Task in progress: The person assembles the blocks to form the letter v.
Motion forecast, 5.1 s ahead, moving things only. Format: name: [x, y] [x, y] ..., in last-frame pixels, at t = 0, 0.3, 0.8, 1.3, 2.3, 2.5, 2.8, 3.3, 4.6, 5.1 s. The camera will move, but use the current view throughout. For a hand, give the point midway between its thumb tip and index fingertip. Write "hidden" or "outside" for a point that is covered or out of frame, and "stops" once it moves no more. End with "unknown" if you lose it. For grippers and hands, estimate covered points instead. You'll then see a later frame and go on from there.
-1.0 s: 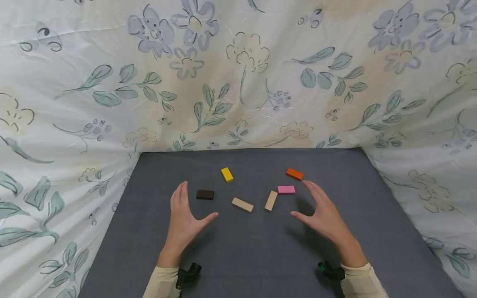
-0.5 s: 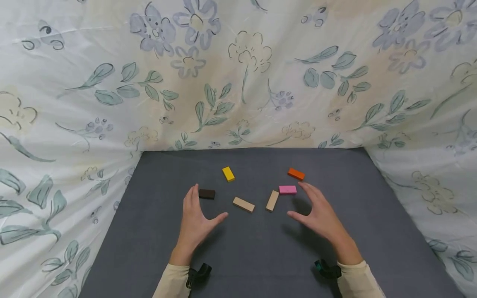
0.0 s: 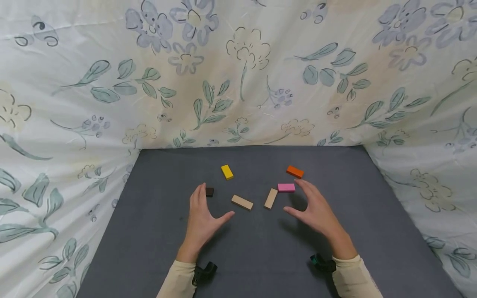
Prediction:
left hand: [220, 199] [222, 199] [224, 202] [230, 203] [236, 204] [236, 203] [236, 203] [239, 203] [244, 203] [244, 203]
right hand: [292, 196] [289, 198] [287, 200] [283, 199] [281, 201] [279, 201] [279, 200] [278, 201] [274, 200] [274, 201]

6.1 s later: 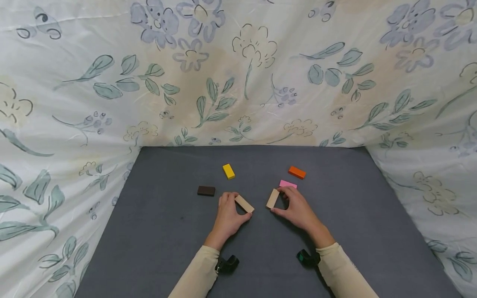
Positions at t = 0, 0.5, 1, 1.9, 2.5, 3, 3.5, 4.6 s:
plain wooden block: [273, 199] [272, 200] [270, 201] [266, 206] stops
right hand: [276, 201] [275, 202] [273, 203] [269, 208] stops

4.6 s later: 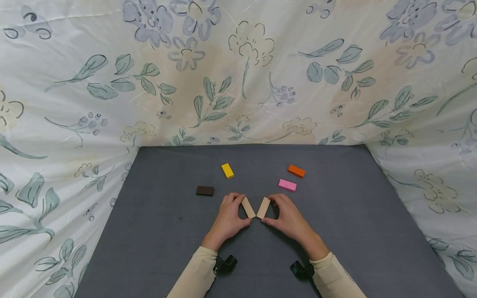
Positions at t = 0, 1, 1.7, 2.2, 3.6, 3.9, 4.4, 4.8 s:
left hand: [250, 207] [264, 224] stops
right hand: [267, 210] [268, 210] [268, 210] [273, 204] [298, 187] stops

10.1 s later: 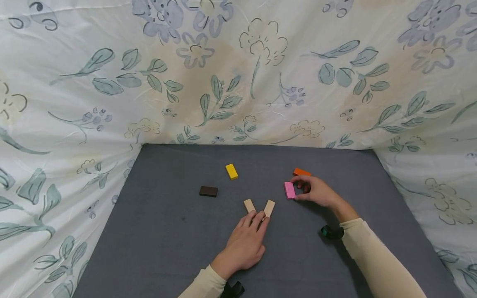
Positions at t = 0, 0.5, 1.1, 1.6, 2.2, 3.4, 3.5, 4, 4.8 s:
pink block: [290, 190] [290, 189] [289, 189] [289, 190] [288, 189] [284, 190] [284, 189] [282, 190] [279, 191]
right hand: [295, 191] [294, 191] [294, 191] [294, 191] [293, 191] [290, 192] [290, 192] [288, 192] [284, 193]

